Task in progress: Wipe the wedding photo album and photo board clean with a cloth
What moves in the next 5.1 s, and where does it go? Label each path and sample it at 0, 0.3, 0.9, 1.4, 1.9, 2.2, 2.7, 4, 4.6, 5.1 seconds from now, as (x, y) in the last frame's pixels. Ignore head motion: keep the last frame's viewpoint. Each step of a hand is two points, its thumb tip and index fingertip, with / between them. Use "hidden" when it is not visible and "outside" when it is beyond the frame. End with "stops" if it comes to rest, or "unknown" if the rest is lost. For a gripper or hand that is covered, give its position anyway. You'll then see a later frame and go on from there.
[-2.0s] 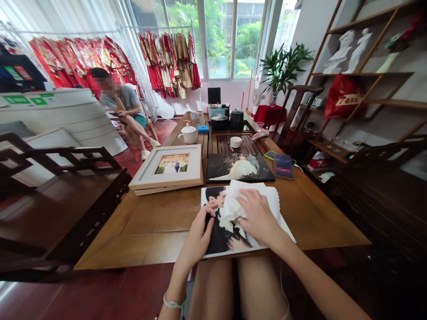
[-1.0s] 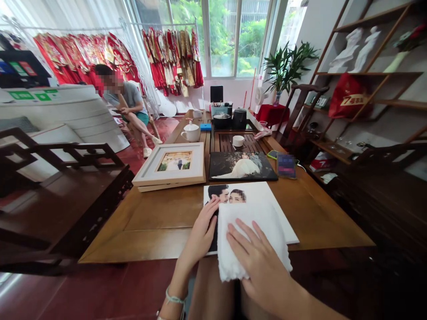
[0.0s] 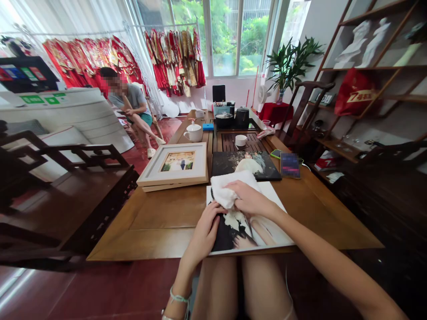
white cloth: (234, 188) (255, 222) (261, 215) (254, 255) (254, 211) (260, 233) (246, 197) (266, 251) (258, 191) (275, 234)
left hand: (220, 216)/(229, 214) (219, 213)/(225, 201) (220, 212)/(224, 200) (220, 212)/(224, 200) (223, 217)/(227, 202) stops
right hand: (237, 201)/(225, 199) (249, 248)/(232, 219) (255, 237)/(239, 211) (253, 282)/(230, 253) (249, 233)/(232, 209) (263, 259)/(236, 232) (246, 215)/(230, 198) (294, 283)/(248, 249) (260, 211)/(242, 193) (296, 266)/(259, 237)

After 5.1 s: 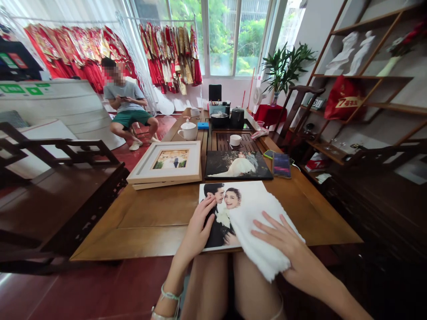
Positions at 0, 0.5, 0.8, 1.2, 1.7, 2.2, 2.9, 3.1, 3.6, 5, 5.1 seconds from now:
white cloth: (264, 231) (248, 184) (251, 217) (255, 216) (246, 201) (253, 222) (255, 198) (263, 219) (254, 205) (256, 191) (258, 202)
right hand: (283, 261)/(249, 234) (249, 200)/(235, 183) (259, 243)/(233, 215) (266, 242)/(240, 215) (250, 221)/(230, 200) (264, 246)/(237, 219) (261, 221)/(240, 200) (274, 246)/(246, 220) (262, 227)/(238, 206) (259, 211)/(241, 190) (264, 226)/(242, 202)

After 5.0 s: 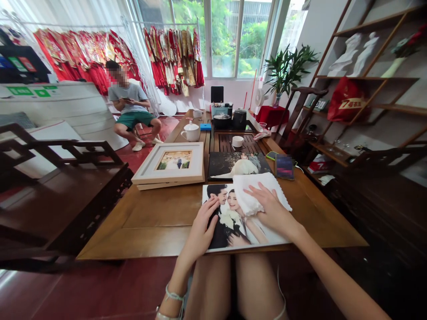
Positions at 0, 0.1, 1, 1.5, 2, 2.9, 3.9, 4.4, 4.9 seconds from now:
white cloth: (260, 193) (262, 204) (256, 193) (258, 246) (255, 191) (248, 197) (301, 213) stops
white wedding photo board with yellow stand: hidden hidden hidden hidden hidden hidden (230, 224) (223, 227) (272, 191)
left hand: (217, 215)/(223, 201) (217, 215)/(223, 201) (217, 215)/(222, 201) (217, 215)/(223, 201) (217, 215)/(223, 202) (217, 215)/(223, 201) (206, 219)/(184, 203) (184, 220)/(173, 204) (202, 217)/(197, 203)
right hand: (262, 212)/(244, 192) (268, 227)/(245, 203) (257, 212)/(241, 192) (278, 282)/(239, 243) (256, 209)/(241, 190) (242, 214)/(232, 194) (274, 244)/(271, 217) (233, 252)/(208, 238) (279, 216)/(304, 199)

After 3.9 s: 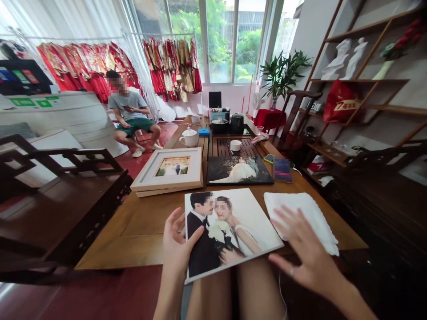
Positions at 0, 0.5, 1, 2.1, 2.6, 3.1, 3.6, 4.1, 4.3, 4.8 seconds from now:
white cloth: (302, 219) (302, 219) (302, 219) (302, 219) (302, 219) (302, 219) (293, 209) (272, 197) (264, 205) (268, 229)
white wedding photo board with yellow stand: (228, 229) (220, 233) (267, 195) (230, 231) (234, 222) (236, 218) stops
left hand: (203, 225)/(182, 209) (180, 227)/(170, 211) (200, 223)/(195, 209) (195, 221)/(191, 223) (212, 248)/(194, 209) (217, 254)/(195, 206) (211, 226)/(214, 208) (212, 222)/(215, 207) (213, 223)/(216, 207) (211, 221)/(211, 205)
right hand: (272, 248)/(268, 221) (230, 258)/(205, 244) (273, 220)/(296, 203) (265, 262)/(274, 236) (266, 251)/(270, 231) (269, 245)/(272, 223) (296, 228)/(295, 208) (287, 216)/(273, 196) (267, 221)/(250, 199) (276, 255)/(248, 224)

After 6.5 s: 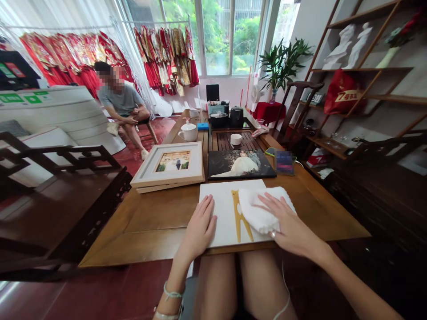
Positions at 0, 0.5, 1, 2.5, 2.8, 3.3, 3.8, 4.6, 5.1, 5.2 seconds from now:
white cloth: (266, 209) (250, 190) (255, 238) (224, 192) (239, 198) (240, 214) (242, 228) (262, 206) (265, 188) (268, 188)
right hand: (271, 229)/(252, 206) (248, 207)/(234, 187) (255, 271)/(228, 235) (214, 193)/(214, 191) (234, 218)/(224, 200) (235, 233)/(220, 210) (243, 260)/(220, 227) (270, 232)/(244, 206) (268, 207)/(253, 187) (268, 205)/(255, 186)

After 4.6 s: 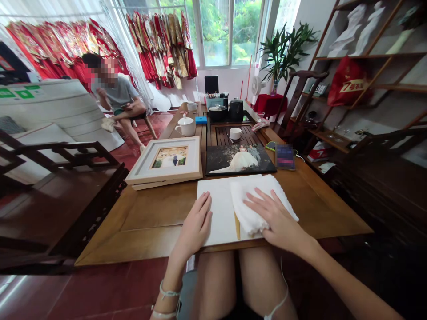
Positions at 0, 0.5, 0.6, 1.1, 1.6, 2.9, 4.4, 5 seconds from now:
white cloth: (262, 203) (264, 184) (268, 184) (278, 229) (263, 189) (272, 216) (251, 215) (246, 188)
right hand: (269, 229)/(243, 203) (268, 203)/(252, 184) (268, 201)/(255, 182) (297, 256)/(263, 227) (264, 207)/(249, 190) (282, 240)/(254, 211) (250, 243)/(224, 212) (243, 206)/(227, 185)

